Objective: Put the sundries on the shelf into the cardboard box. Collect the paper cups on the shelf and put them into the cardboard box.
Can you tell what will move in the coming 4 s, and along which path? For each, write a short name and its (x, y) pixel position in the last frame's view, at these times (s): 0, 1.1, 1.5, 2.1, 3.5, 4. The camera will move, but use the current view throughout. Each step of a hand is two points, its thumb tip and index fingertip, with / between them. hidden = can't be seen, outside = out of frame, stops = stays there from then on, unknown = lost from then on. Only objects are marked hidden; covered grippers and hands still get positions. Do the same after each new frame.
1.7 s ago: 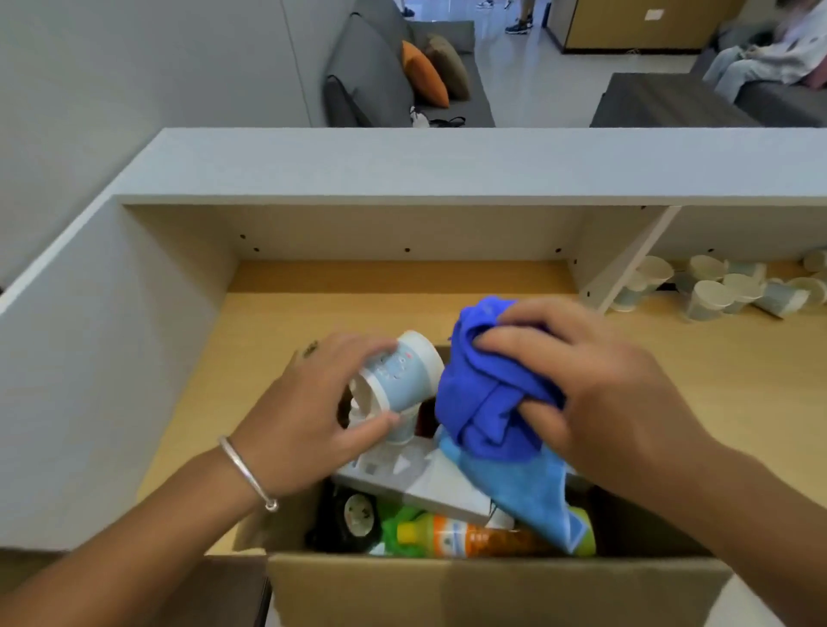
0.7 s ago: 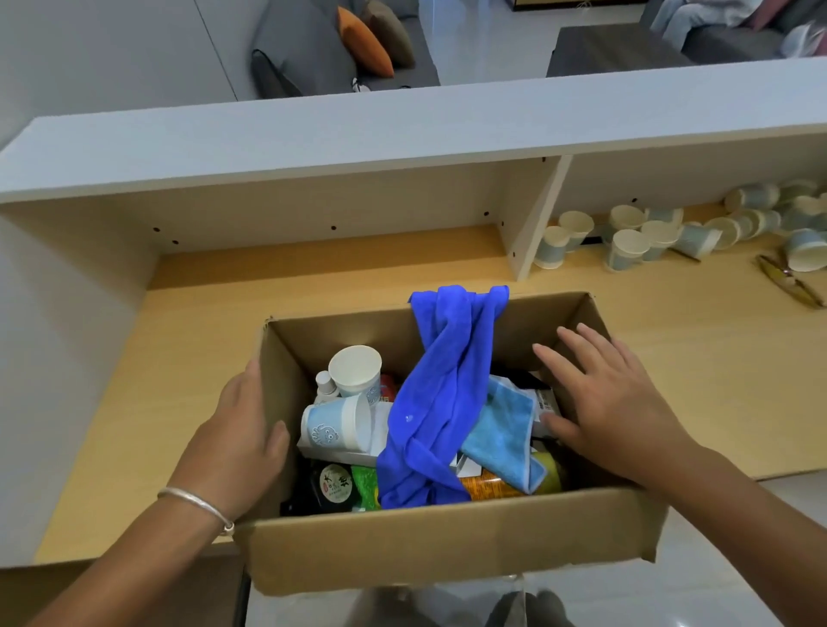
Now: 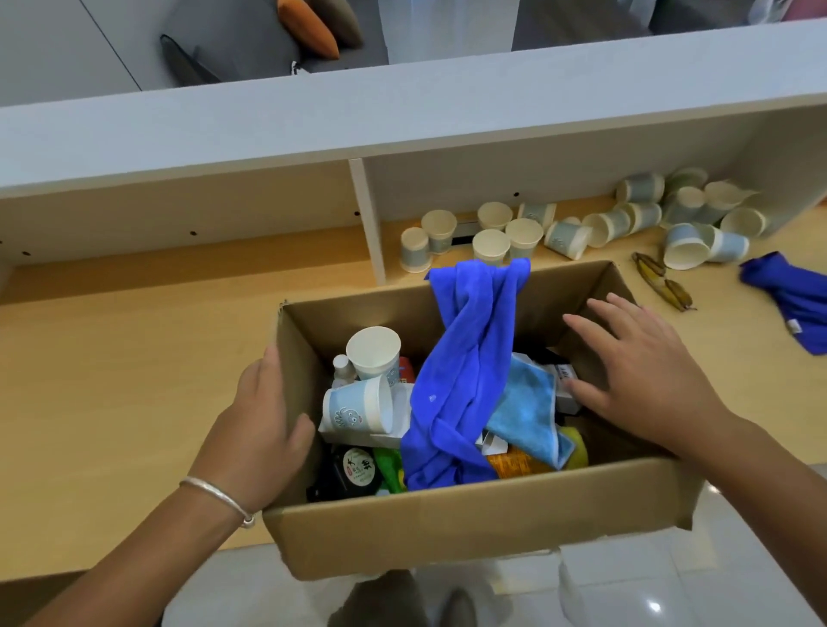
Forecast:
cardboard box: (478, 420) (534, 395) stops
blue and white paper cup: (415, 249) (415, 249) (418, 254) (423, 261) (422, 249) (480, 244)
blue and white paper cup: (491, 247) (491, 247) (491, 247) (486, 254) (447, 234) (562, 201)
blue and white paper cup: (439, 229) (439, 229) (439, 229) (439, 229) hidden (550, 216)
left hand: (303, 412)/(270, 339) (481, 256)/(452, 201) (455, 231)/(441, 214) (425, 248)/(417, 241) (425, 259)/(418, 220) (516, 266)/(503, 208)
right hand: (561, 384)/(566, 315) (649, 324)/(601, 312) (525, 238)/(504, 199) (496, 260)/(470, 233) (446, 240)/(442, 202) (588, 217)/(576, 143)

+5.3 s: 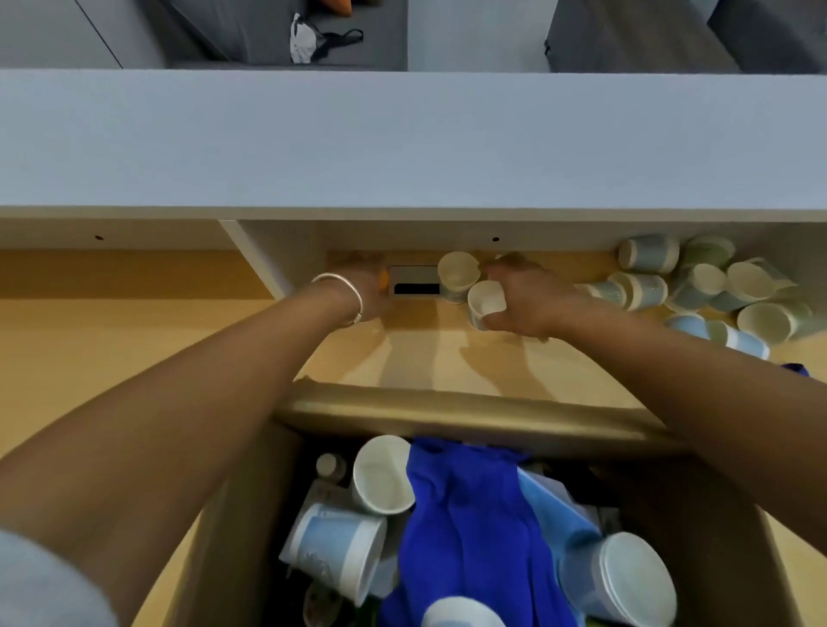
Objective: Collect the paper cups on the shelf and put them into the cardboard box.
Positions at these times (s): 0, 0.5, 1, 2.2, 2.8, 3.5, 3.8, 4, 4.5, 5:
cardboard box: (478, 517) (478, 517) (478, 517) (478, 517) (438, 530) (558, 556) (604, 564) stops
blue and white paper cup: (487, 303) (483, 307) (457, 272) (604, 440) (810, 502) stops
blue and white paper cup: (457, 274) (457, 274) (457, 274) (535, 404) (596, 454) stops
orange ping-pong ball: (384, 278) (389, 280) (395, 281) (461, 438) (746, 496) stops
yellow-tinted sunglasses: hidden hidden hidden hidden (639, 368) (639, 368) (639, 368) (639, 368) (654, 385) (628, 389)
dark blue cloth: (796, 370) (796, 370) (796, 370) (796, 370) (796, 370) (796, 370) (796, 370) (796, 370) (824, 451) (819, 455)
right hand: (478, 320)/(479, 266) (476, 316)/(483, 288) (446, 261)/(460, 249) (693, 619)/(668, 439) (646, 546)/(664, 428) outside outside outside outside/(812, 398) outside/(805, 410)

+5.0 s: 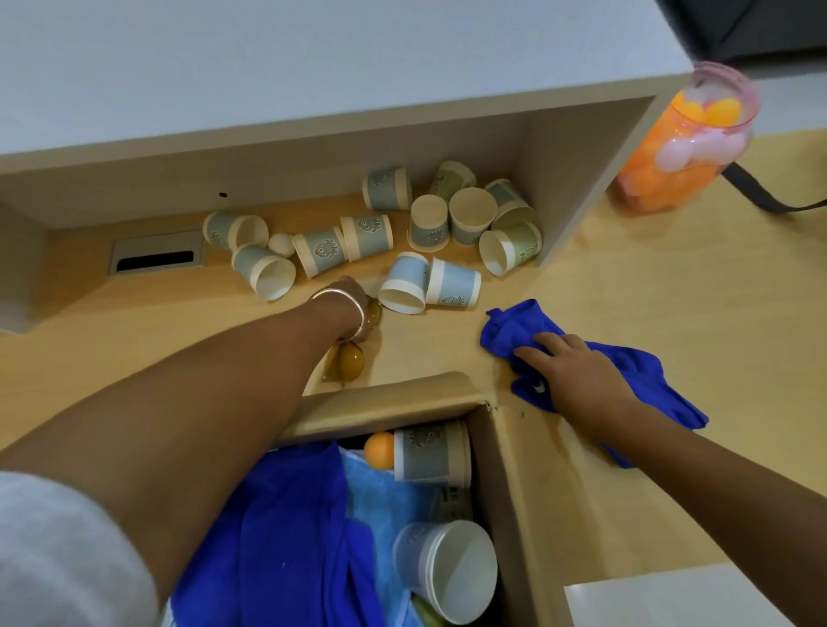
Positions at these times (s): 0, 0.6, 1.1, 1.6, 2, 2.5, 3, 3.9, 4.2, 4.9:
yellow-tinted sunglasses: (353, 343) (138, 313) outside outside outside hidden hidden hidden hidden hidden
dark blue cloth: (594, 379) (495, 280) (429, 451) (413, 474) (390, 505) stops
blue and white paper cup: (404, 282) (404, 282) (404, 282) (404, 282) (404, 282) (403, 281) (408, 297) (367, 319) stops
blue and white paper cup: (454, 284) (454, 284) (454, 284) (454, 284) (454, 284) (449, 281) (447, 285) (369, 325) stops
blue and white paper cup: (264, 270) (264, 270) (264, 270) (264, 270) (264, 270) (264, 270) (264, 270) (264, 270) (264, 271) (279, 283)
left hand: (356, 339)/(345, 319) (161, 321)/(155, 266) outside/(55, 616) outside/(134, 590) outside/(212, 511) (389, 295)/(397, 241) (388, 275)/(404, 270) (323, 299)/(319, 282) (245, 289)/(228, 243) (265, 269)/(276, 255)
right hand: (538, 379)/(516, 342) (493, 366)/(387, 297) outside outside (352, 508)/(306, 443) (444, 298)/(438, 244) (444, 308)/(441, 264) (410, 337)/(407, 262) (444, 258)/(445, 214) (455, 229)/(458, 202)

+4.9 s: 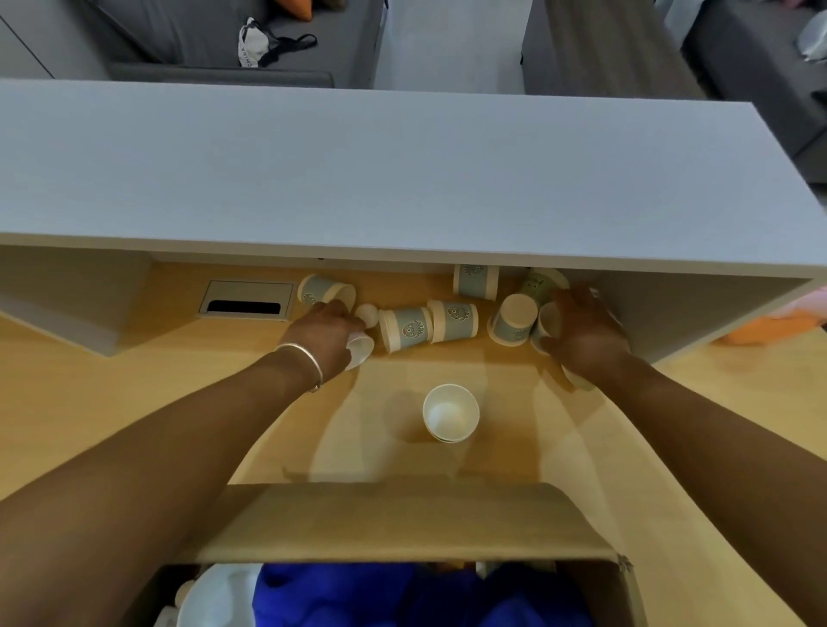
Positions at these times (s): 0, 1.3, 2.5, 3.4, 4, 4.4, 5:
blue and white paper cup: (355, 349) (349, 365) (349, 365) (374, 373) (382, 382) (396, 395) (456, 405)
blue and white paper cup: (327, 292) (332, 305) (337, 360) (378, 372) (377, 389) (398, 401) (460, 404)
blue and white paper cup: (549, 326) (529, 386) (529, 386) (517, 381) (444, 425) stops
blue and white paper cup: (454, 321) (445, 320) (533, 366) (518, 373) (446, 416) stops
left hand: (356, 342)/(365, 327) (310, 321)/(339, 279) (354, 393)/(336, 331) (386, 404)/(377, 339) (395, 428)/(382, 342) (420, 439)/(403, 347) (487, 449)/(463, 350)
right hand: (545, 334)/(550, 308) (456, 345)/(439, 296) (529, 407)/(559, 339) (512, 397)/(521, 338) (439, 458)/(434, 371) (444, 444)/(432, 366) (478, 470)/(479, 358)

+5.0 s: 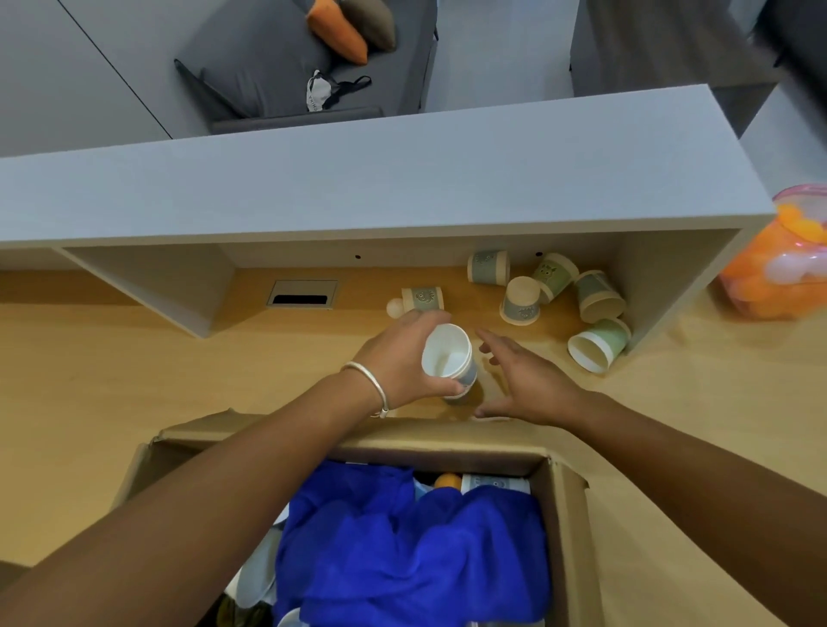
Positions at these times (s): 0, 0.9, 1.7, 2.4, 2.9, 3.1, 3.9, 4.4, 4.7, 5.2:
blue and white paper cup: (452, 377) (452, 377) (464, 358) (419, 497) stops
blue and white paper cup: (453, 380) (453, 380) (464, 358) (421, 495) (423, 499) (423, 499) hidden hidden hidden hidden
blue and white paper cup: (451, 362) (448, 373) (464, 349) (405, 497) (386, 501) (386, 501) hidden hidden hidden hidden
blue and white paper cup: (447, 354) (447, 369) (466, 345) (406, 493) (380, 501) (380, 501) hidden hidden hidden hidden
blue and white paper cup: (445, 375) (448, 378) (463, 355) (411, 498) (401, 501) (401, 501) hidden hidden hidden hidden
blue and white paper cup: (445, 369) (448, 376) (464, 353) (410, 496) (394, 501) (394, 501) hidden hidden hidden hidden
blue and white paper cup: (423, 301) (423, 301) (423, 301) (423, 301) (423, 301) (423, 301) (438, 308) (421, 350) (413, 360) (413, 360)
green and white paper cup: (598, 345) (598, 345) (598, 345) (598, 345) (598, 345) (587, 353) (515, 354) (505, 356) stops
left hand: (466, 388)/(452, 313) (435, 400)/(436, 322) (322, 400)/(317, 323) (292, 418)/(296, 345) (368, 362)/(371, 307) (402, 338)/(405, 287) (427, 331)/(431, 288) (432, 369)/(428, 318) (471, 317)/(476, 276) (537, 308)/(541, 273)
right hand: (471, 417)/(474, 325) (480, 414)/(480, 336) (455, 381)/(448, 313) (355, 604)/(344, 466) (535, 397)/(544, 346) (574, 378)/(563, 329) (501, 375)/(517, 334) (557, 343)/(567, 303) (599, 307)/(588, 280) (600, 302)/(590, 289)

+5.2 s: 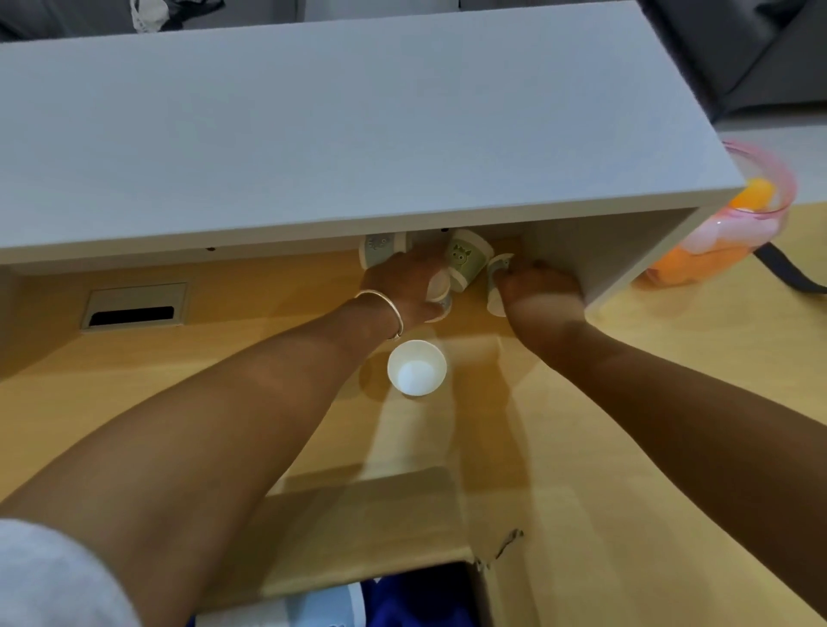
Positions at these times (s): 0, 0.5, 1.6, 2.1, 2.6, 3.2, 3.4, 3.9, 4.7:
blue and white paper cup: (501, 284) (482, 338) (471, 352) (471, 352) (471, 352) (471, 352) (471, 352) (471, 352) (465, 358)
blue and white paper cup: (437, 295) (365, 321) (352, 355) stops
blue and white paper cup: (382, 249) (382, 249) (387, 252) (400, 265) (346, 289) (344, 337) (348, 333) (355, 329) (367, 336)
green and white paper cup: (467, 257) (467, 257) (480, 269) (470, 272) (484, 289) (479, 334) (472, 329) (458, 349) (463, 350)
left hand: (449, 302)/(449, 257) (365, 350)/(363, 282) (381, 280)/(372, 232) (406, 294)/(394, 240) (359, 337)/(337, 259) (345, 394)/(326, 297) (349, 381)/(343, 308) (359, 387)/(348, 292) (370, 391)/(359, 306)
right hand: (519, 289)/(506, 273) (502, 320)/(491, 323) (469, 263)/(498, 252) (451, 281)/(484, 255) (453, 318)/(492, 251) (466, 381)/(509, 303) (465, 376)/(504, 305) (451, 383)/(482, 304) (439, 389)/(469, 305)

